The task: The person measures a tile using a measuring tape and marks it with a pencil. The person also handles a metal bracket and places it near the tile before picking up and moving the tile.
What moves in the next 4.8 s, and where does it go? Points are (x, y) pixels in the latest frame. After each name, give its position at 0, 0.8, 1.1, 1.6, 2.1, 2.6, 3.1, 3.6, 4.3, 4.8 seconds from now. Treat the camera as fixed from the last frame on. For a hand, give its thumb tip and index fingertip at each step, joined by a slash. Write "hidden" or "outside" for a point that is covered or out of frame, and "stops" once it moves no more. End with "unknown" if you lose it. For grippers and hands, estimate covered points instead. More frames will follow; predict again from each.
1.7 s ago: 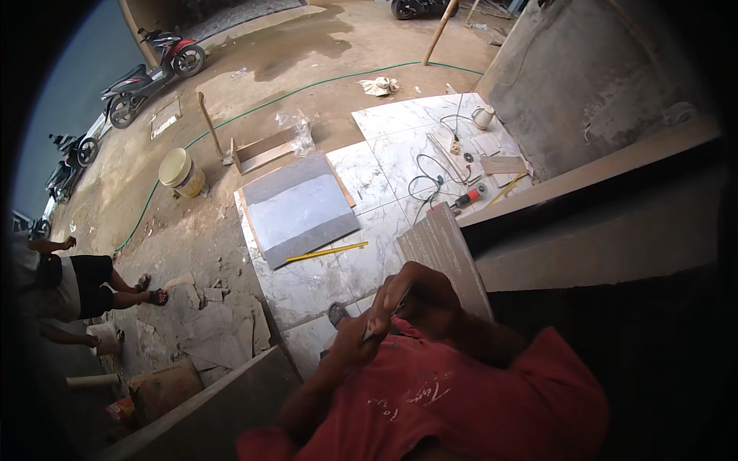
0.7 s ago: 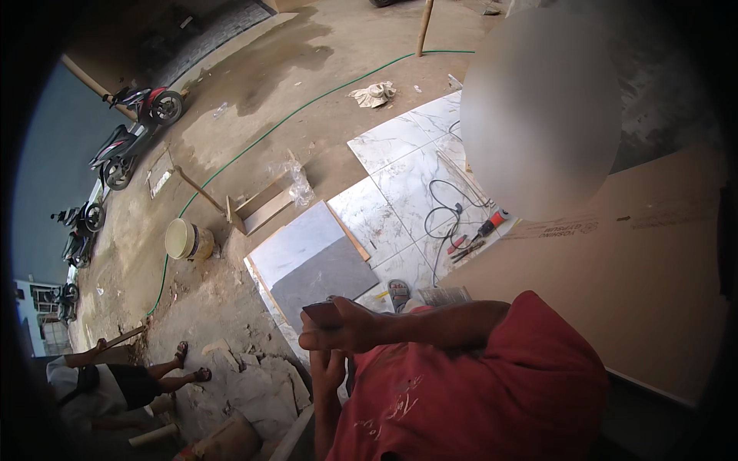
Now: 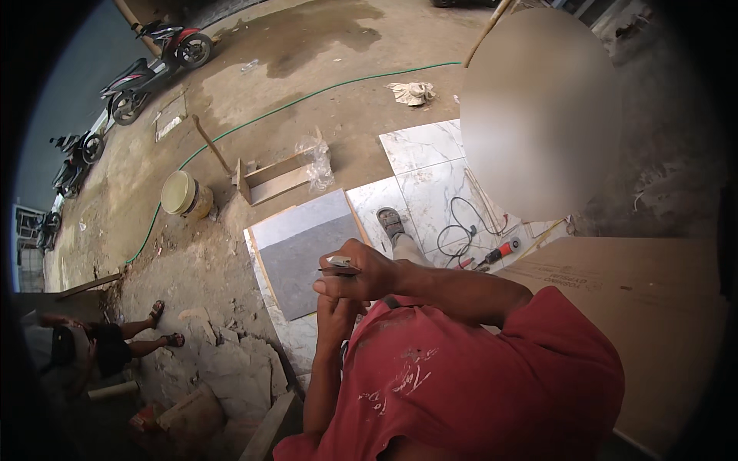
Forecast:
bendable metal strip: (338, 269) (309, 97) (325, 125) (373, 163) (391, 187) (339, 159) (350, 167) (351, 140) (335, 144) (326, 171)
left hand: (351, 286)/(360, 289) (331, 139)/(341, 153) (352, 153)/(359, 154) (400, 196)/(402, 195) (413, 192)/(419, 196) (376, 159)/(367, 169) (382, 155)/(376, 158) (367, 158)/(360, 159) (329, 178)/(322, 166) (306, 251)/(297, 236)
right hand: (320, 287)/(348, 285) (290, 75)/(306, 85) (309, 123)/(334, 132) (351, 154)/(367, 162) (407, 210)/(401, 196) (325, 173)/(332, 167) (348, 175)/(350, 170) (304, 152)/(324, 155) (264, 157)/(288, 160) (299, 138)/(279, 156)

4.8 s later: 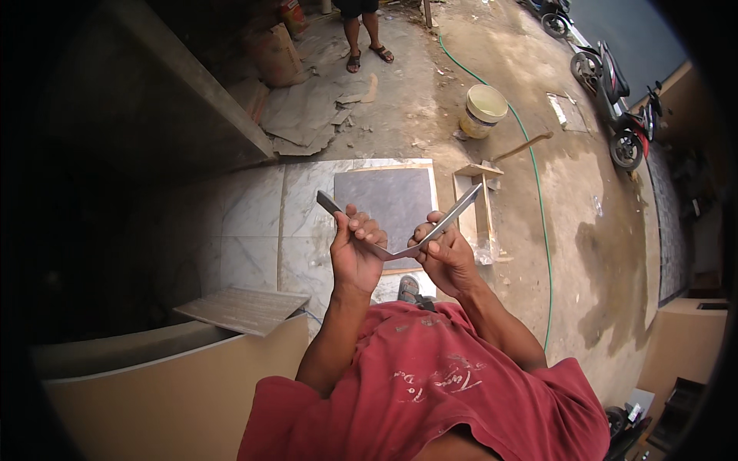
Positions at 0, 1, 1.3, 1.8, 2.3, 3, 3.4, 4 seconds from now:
bendable metal strip: (398, 255) (404, 278) (400, 254) (395, 242) (407, 304) (401, 286) (409, 264) (414, 199)
left hand: (334, 214)/(347, 209) (397, 288)/(397, 280) (392, 264)/(386, 262) (384, 248)/(379, 248) (393, 313)/(410, 315) (388, 287)/(390, 293) (388, 268)/(396, 263) (387, 203)/(401, 217)
right hand: (436, 237)/(431, 213) (429, 269)/(438, 252) (416, 255)/(431, 252) (405, 245)/(418, 245) (419, 307)/(422, 301) (412, 289)/(418, 286) (423, 267)/(420, 269) (428, 196)/(416, 219)

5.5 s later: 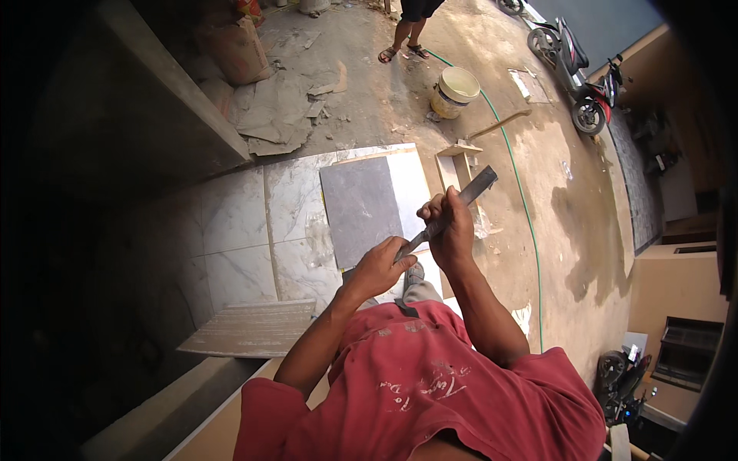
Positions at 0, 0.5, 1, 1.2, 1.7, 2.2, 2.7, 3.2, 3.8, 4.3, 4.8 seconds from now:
bendable metal strip: (424, 235) (401, 238) (339, 239) (337, 226) (359, 306) (325, 289) (359, 291) (369, 299) (392, 310) (393, 290) (391, 290)
left hand: (413, 252)/(403, 241) (400, 256)/(393, 259) (346, 259)/(362, 250) (342, 251)/(345, 235) (313, 318)/(340, 288) (292, 263)/(329, 295) (349, 282)/(352, 288) (377, 301)/(379, 276) (384, 324)/(393, 280) (386, 300)/(388, 281) (386, 293)/(385, 291)
right hand: (458, 187)/(449, 207) (443, 204)/(435, 222) (365, 298)/(370, 241) (381, 269)/(381, 252) (394, 314)/(412, 307) (353, 294)/(359, 297) (355, 287)/(380, 289) (379, 304)/(378, 311) (401, 324)/(391, 314) (402, 304)/(394, 285) (399, 299)/(393, 291)

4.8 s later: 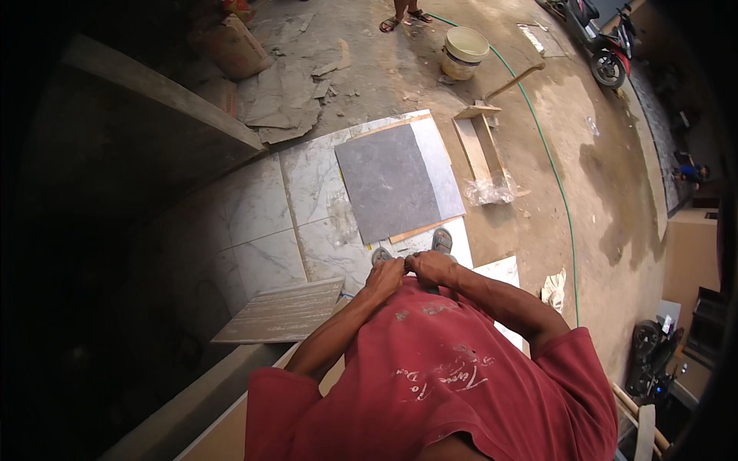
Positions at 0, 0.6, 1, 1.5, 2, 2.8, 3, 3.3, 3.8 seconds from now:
bendable metal strip: (407, 265) (445, 265) (454, 260) (467, 299) (449, 291) (490, 250) (483, 198) (436, 206) (425, 203)
left hand: (402, 269)/(401, 266) (446, 271)/(438, 266) (462, 274)/(460, 274) (435, 306)/(428, 296) (421, 324)/(414, 312) (415, 314)/(417, 319) (377, 234)/(378, 235) (400, 261)/(403, 257) (366, 258)/(364, 258)
right hand: (416, 275)/(410, 266) (448, 273)/(447, 266) (467, 273)/(448, 255) (480, 293)/(477, 285) (464, 294)/(461, 283) (486, 253)/(489, 256) (479, 199)/(485, 195) (438, 209)/(437, 207) (422, 205)/(422, 203)

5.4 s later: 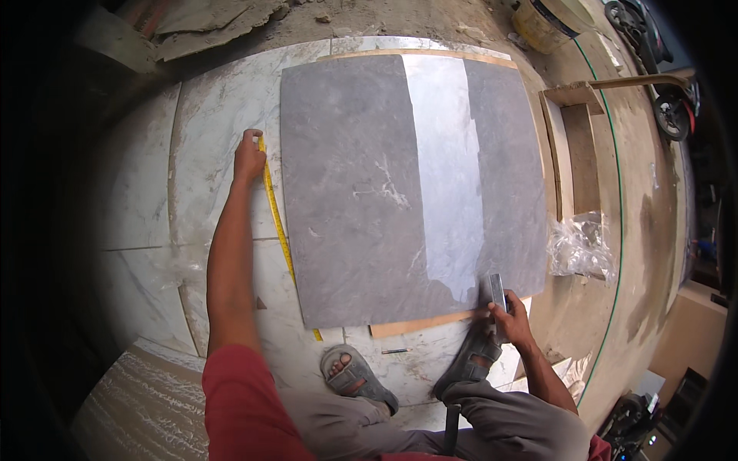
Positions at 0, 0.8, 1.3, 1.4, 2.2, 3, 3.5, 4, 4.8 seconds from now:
bendable metal strip: (498, 300) (463, 314) (510, 266) (495, 269) (456, 279) (469, 284) (463, 275) (483, 272) (479, 274)
yellow measuring tape strip: (281, 233) (321, 281) (347, 260) (350, 278) (322, 302) (348, 298) (345, 293) (373, 291) (376, 293)
left hand: (258, 152)/(258, 131) (192, 214)/(181, 206) (450, 238)/(445, 206) (451, 276)/(448, 253) (378, 301)/(375, 294) (307, 300)/(298, 296) (311, 298)/(299, 294) (298, 299)/(298, 294) (296, 299)/(298, 296)
right hand: (490, 305)/(493, 298) (453, 321)/(445, 303) (502, 259)/(493, 249) (485, 266)/(476, 255) (449, 290)/(447, 285) (463, 287)/(468, 278) (455, 285)/(470, 282) (474, 282)/(488, 279) (472, 284)/(484, 283)

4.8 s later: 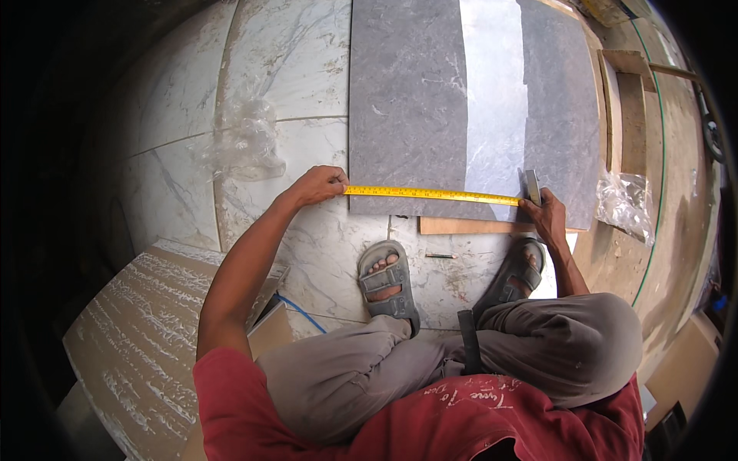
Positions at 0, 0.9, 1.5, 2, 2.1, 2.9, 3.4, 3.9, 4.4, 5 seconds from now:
bendable metal strip: (533, 192) (529, 193) (530, 192) (544, 220) (538, 219) (530, 216) (528, 213) stops
right hand: (525, 201)/(536, 203) (523, 202)/(536, 203) (525, 199)/(538, 205) (545, 227)/(556, 206) (539, 228)/(549, 206) (531, 228)/(538, 204) (527, 230)/(536, 203) stops

